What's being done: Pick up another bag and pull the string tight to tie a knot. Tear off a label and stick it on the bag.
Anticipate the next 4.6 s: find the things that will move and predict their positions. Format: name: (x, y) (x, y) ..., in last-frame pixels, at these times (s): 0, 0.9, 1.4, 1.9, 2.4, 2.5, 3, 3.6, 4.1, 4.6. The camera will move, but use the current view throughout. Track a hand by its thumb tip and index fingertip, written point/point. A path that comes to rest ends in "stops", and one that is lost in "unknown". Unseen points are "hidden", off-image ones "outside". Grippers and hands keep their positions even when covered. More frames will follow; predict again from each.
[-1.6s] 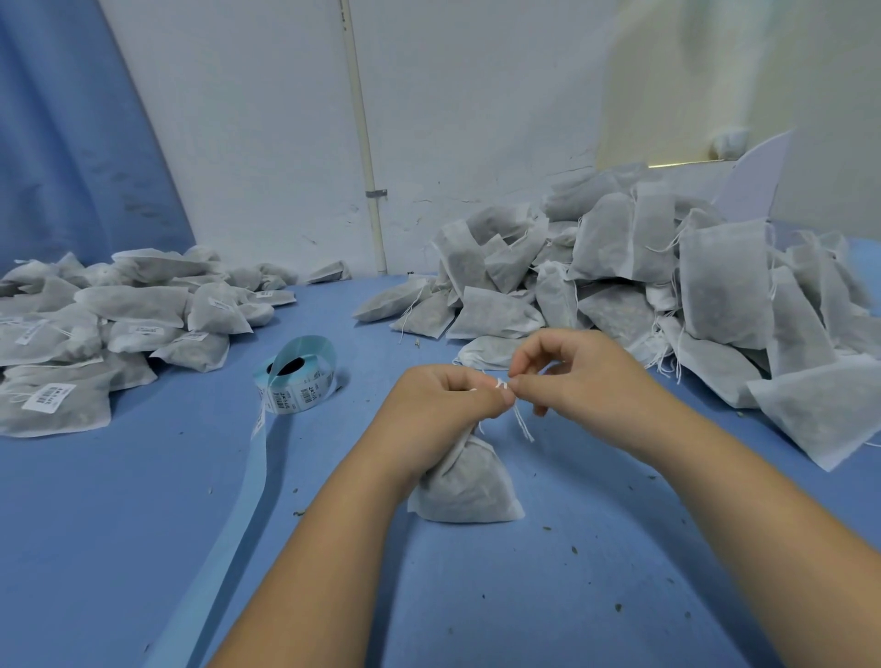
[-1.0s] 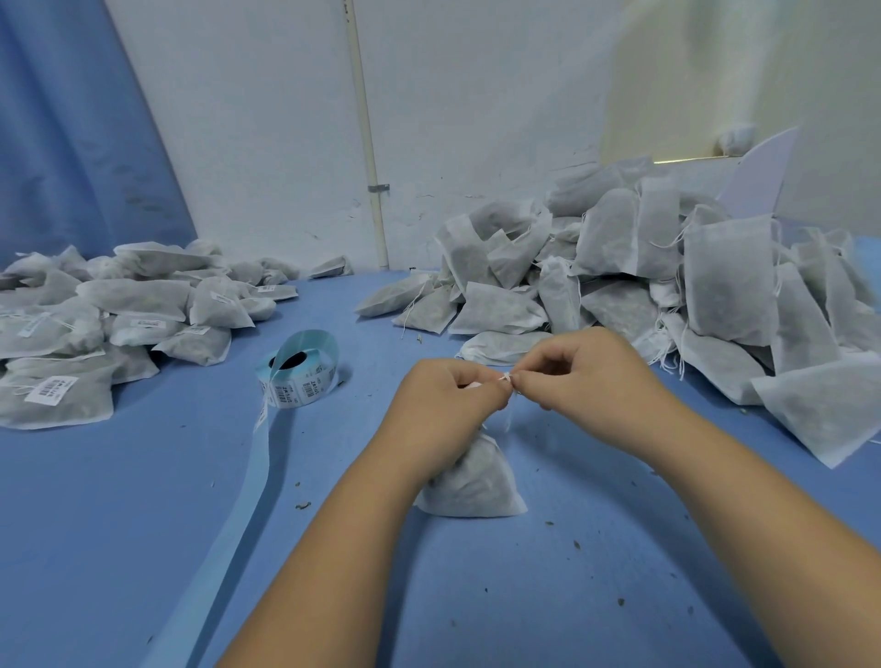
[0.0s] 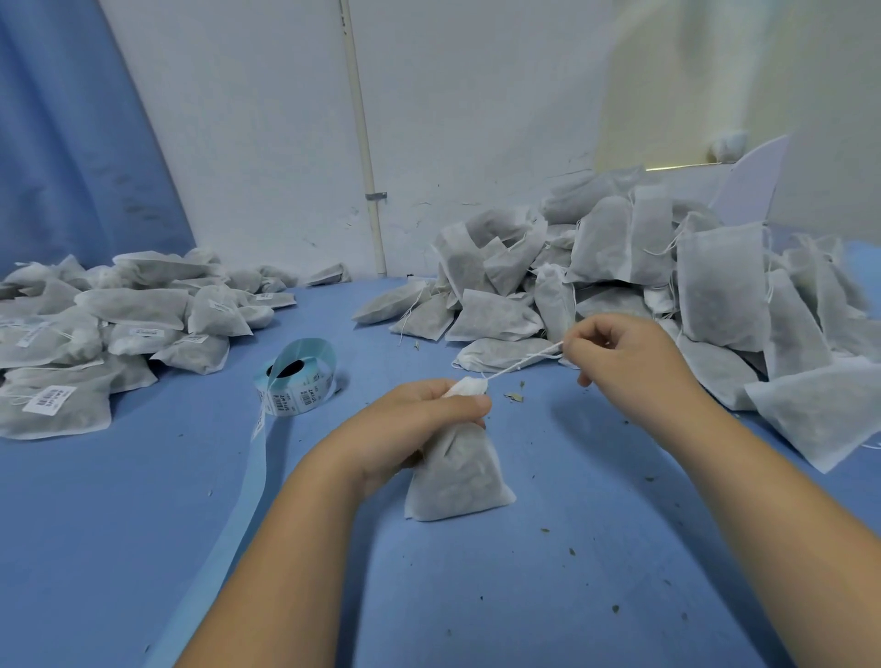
white drawstring sachet bag: (458, 468) (461, 431) (445, 406) (294, 350) (187, 400) (194, 411) (233, 436) (231, 448) (246, 418) (254, 413)
blue roll of barcode labels: (299, 380) (299, 380) (299, 380) (277, 382) (258, 383) (252, 385) (258, 381) stops
white barcode label: (259, 426) (259, 426) (259, 426) (251, 425) (244, 425) (246, 425) (264, 404) (266, 417) (277, 420) (281, 413)
left hand: (494, 405)/(492, 410) (454, 362)/(484, 400) (465, 383)/(475, 375) (290, 351)/(296, 325) (183, 412)/(187, 375) (185, 412)/(175, 371) (230, 432)/(240, 430) (252, 438)/(252, 448) (268, 433)/(275, 440) (271, 439)/(276, 451)
right hand: (571, 344)/(563, 356) (484, 409)/(484, 416) (471, 416)/(450, 403) (356, 423)/(323, 403) (261, 419)/(274, 413) (252, 435)/(262, 420) (284, 437)/(271, 419) (281, 437)/(280, 419) (263, 429)/(277, 426) (272, 430)/(284, 441)

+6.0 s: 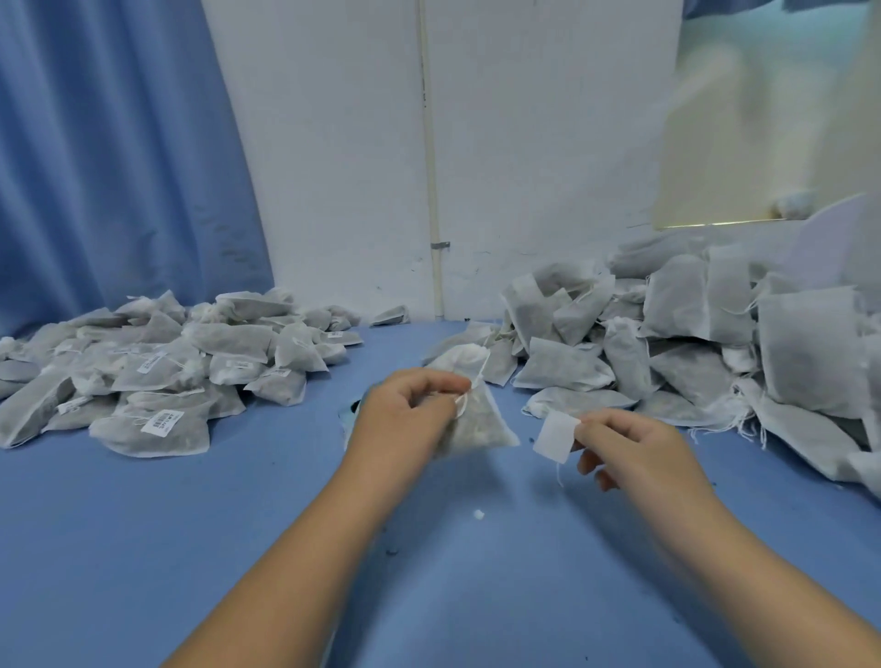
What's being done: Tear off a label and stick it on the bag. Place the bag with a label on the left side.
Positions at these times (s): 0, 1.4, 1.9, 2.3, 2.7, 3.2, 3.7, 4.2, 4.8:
white drawstring sachet bag: (471, 409) (508, 449) (528, 459) (517, 458) (417, 413) (344, 395) (247, 339) stops
white barcode label: (556, 437) (523, 474) (531, 469) (528, 459) (426, 420) (345, 394) (250, 342) stops
left hand: (449, 399)/(471, 386) (528, 447)/(530, 420) (550, 473)/(531, 401) (538, 436)/(536, 459) (400, 411)/(405, 403) (248, 418)/(260, 415) (238, 402)/(253, 396) (403, 359)/(417, 356) (534, 424)/(546, 416)
right hand: (574, 435)/(556, 435) (538, 488)/(519, 487) (553, 452)/(552, 463) (552, 429)/(533, 442) (405, 424)/(398, 420) (294, 390)/(294, 390) (263, 366)/(261, 365) (438, 387)/(427, 389) (594, 443)/(582, 438)

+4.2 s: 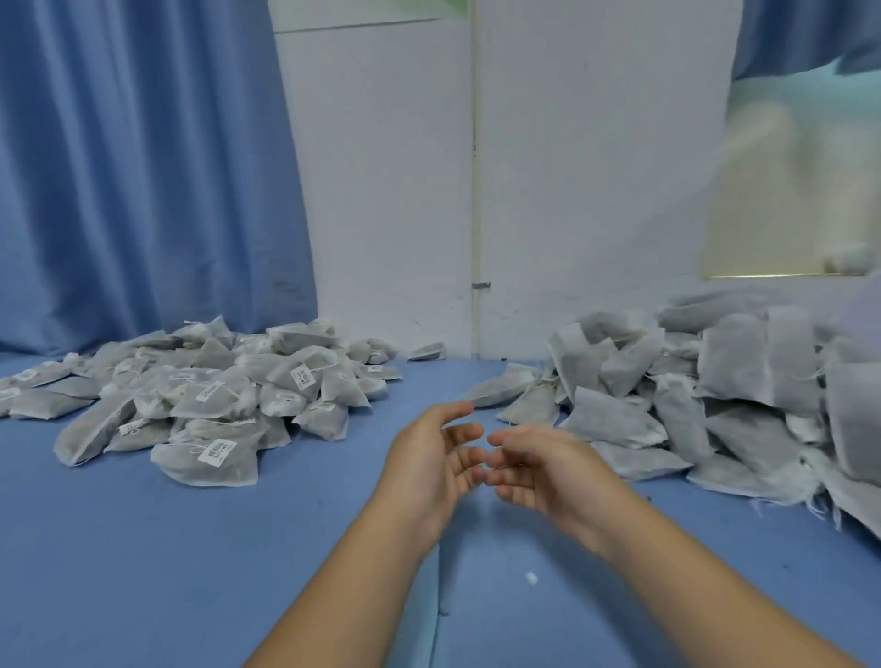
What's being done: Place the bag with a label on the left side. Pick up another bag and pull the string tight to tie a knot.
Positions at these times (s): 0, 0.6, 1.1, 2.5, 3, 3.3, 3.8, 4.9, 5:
white drawstring sachet bag: (611, 419) (611, 419) (611, 419) (641, 504) (687, 521) (686, 518) (628, 594) (657, 626) (662, 630)
left hand: (463, 412)/(477, 410) (587, 484)/(600, 476) (592, 493)/(608, 478) (659, 518)/(663, 464) (782, 542)/(715, 470) (733, 511)/(742, 477) (716, 485)/(739, 531) (772, 524)/(776, 549) (781, 530)/(789, 570)
right hand: (496, 442)/(485, 443) (653, 510)/(640, 503) (675, 441)/(667, 435) (697, 499)/(696, 520) (720, 502)/(719, 519) (741, 498)/(752, 516) (734, 501)/(740, 520) (764, 503)/(762, 526) (762, 484)/(767, 507)

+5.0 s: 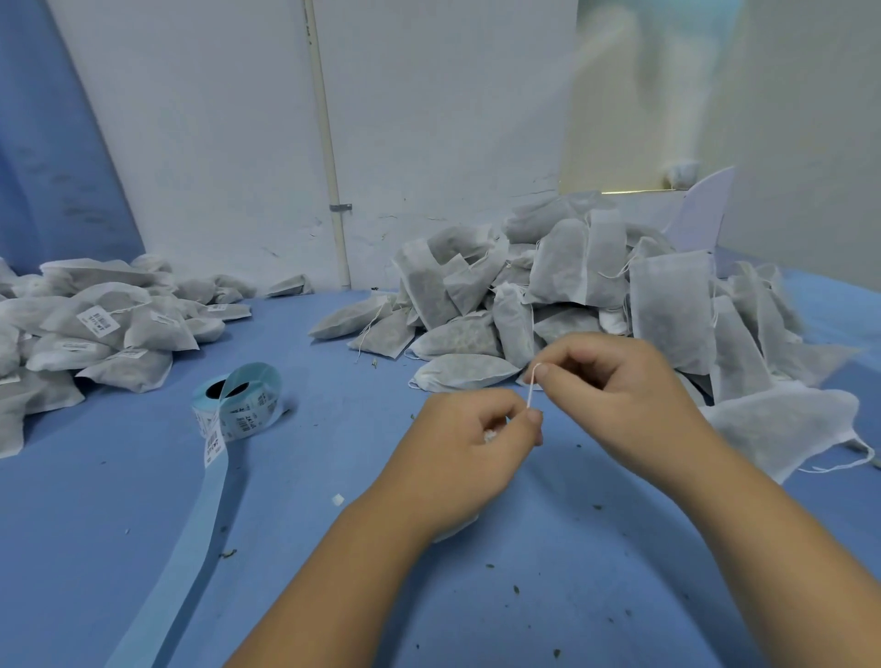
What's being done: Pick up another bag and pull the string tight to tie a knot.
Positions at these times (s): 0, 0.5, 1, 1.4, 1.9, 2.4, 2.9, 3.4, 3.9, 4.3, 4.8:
white drawstring sachet bag: (456, 523) (465, 505) (459, 492) (446, 503) (463, 540) (464, 550) (448, 570) (438, 565) (446, 568) (449, 574) (450, 578)
left hand: (539, 412)/(542, 447) (497, 375)/(516, 407) (460, 336)/(489, 355) (462, 330)/(486, 349) (487, 368)/(492, 395) (491, 392)/(490, 420) (501, 390)/(512, 418) (506, 395)/(486, 422) (510, 405)/(510, 429) (513, 418)/(514, 440) (509, 400)/(514, 430)
right hand: (534, 371)/(530, 391) (523, 368)/(516, 356) (456, 427)/(479, 411) (432, 466)/(460, 450) (495, 373)/(488, 388) (495, 398)/(496, 412) (521, 408)/(517, 419) (536, 418)/(525, 425) (515, 410)/(520, 424) (522, 414)/(521, 426) (515, 419)/(519, 431)

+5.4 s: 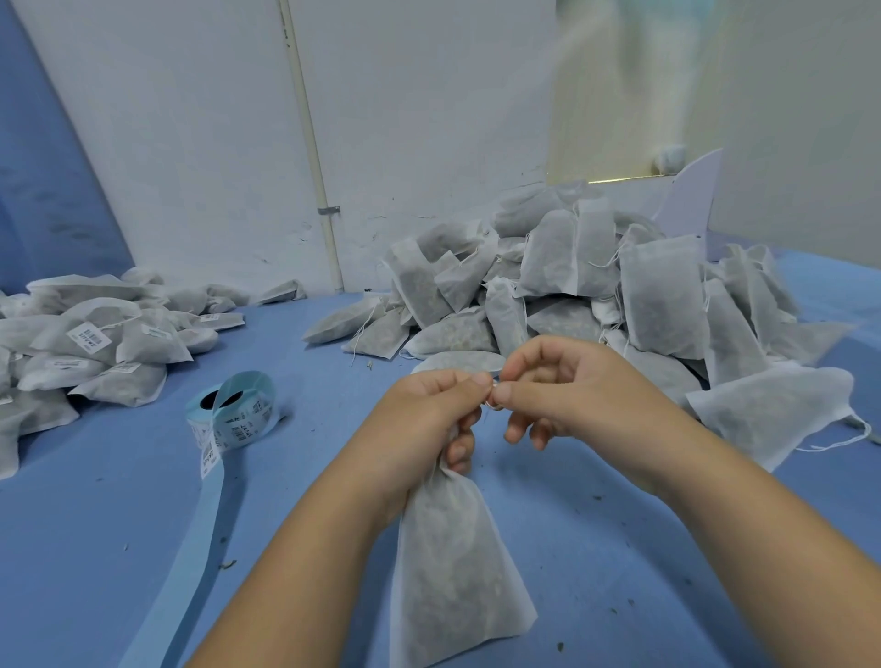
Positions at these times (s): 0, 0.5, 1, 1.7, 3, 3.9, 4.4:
white drawstring sachet bag: (454, 567) (456, 568) (450, 565) (456, 566) (443, 554) (470, 562) (468, 482)
left hand: (490, 376)/(490, 416) (494, 381)/(489, 420) (500, 401)/(486, 429) (514, 410)/(503, 434) (451, 392)/(469, 408) (499, 495)/(481, 509) (461, 429)/(463, 436)
right hand: (486, 394)/(502, 384) (496, 399)/(486, 406) (501, 413)/(502, 429) (497, 400)/(496, 410) (538, 376)/(536, 390) (556, 353)/(555, 367) (544, 352)/(542, 363)

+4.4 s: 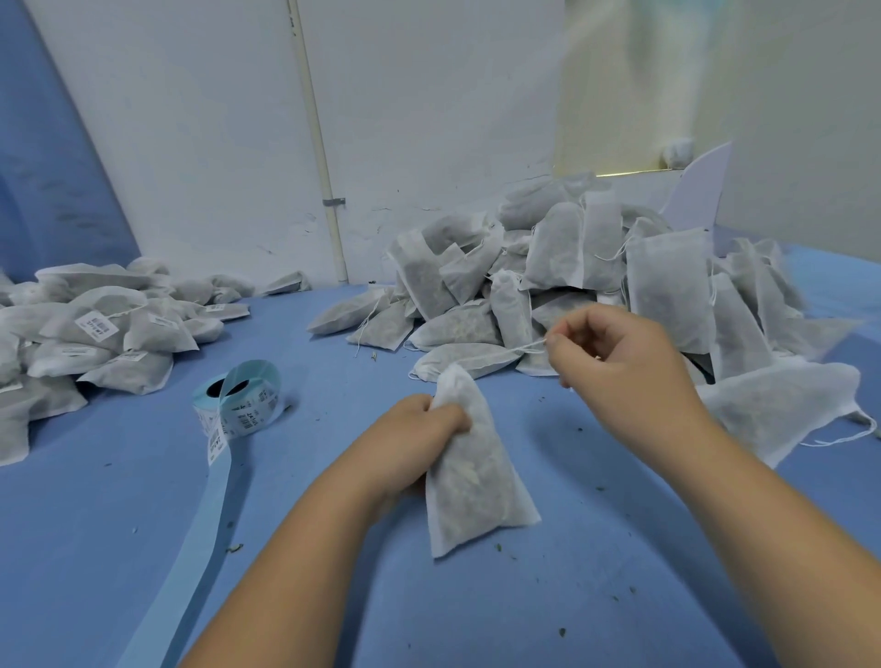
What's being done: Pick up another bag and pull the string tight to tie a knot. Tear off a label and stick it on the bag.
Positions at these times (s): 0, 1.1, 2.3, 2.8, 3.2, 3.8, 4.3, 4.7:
blue roll of barcode labels: (240, 402) (240, 402) (240, 402) (241, 394) (231, 393) (226, 397) (211, 396) (213, 395)
white drawstring sachet bag: (472, 471) (433, 360) (154, 445) (172, 448) (178, 439) (181, 427) (202, 417) (208, 414)
left hand: (466, 419)/(467, 427) (440, 364)/(438, 351) (129, 447)/(144, 438) (158, 451)/(183, 452) (180, 448)/(209, 449) (207, 442)/(208, 452) (218, 444)/(227, 450) (219, 454)/(231, 453)
right hand: (550, 343)/(548, 354) (466, 411)/(435, 372) (255, 455)/(254, 444) (249, 454)/(249, 443) (229, 454)/(235, 440) (248, 456)/(254, 443) (218, 444)/(227, 443) (223, 461)/(235, 464)

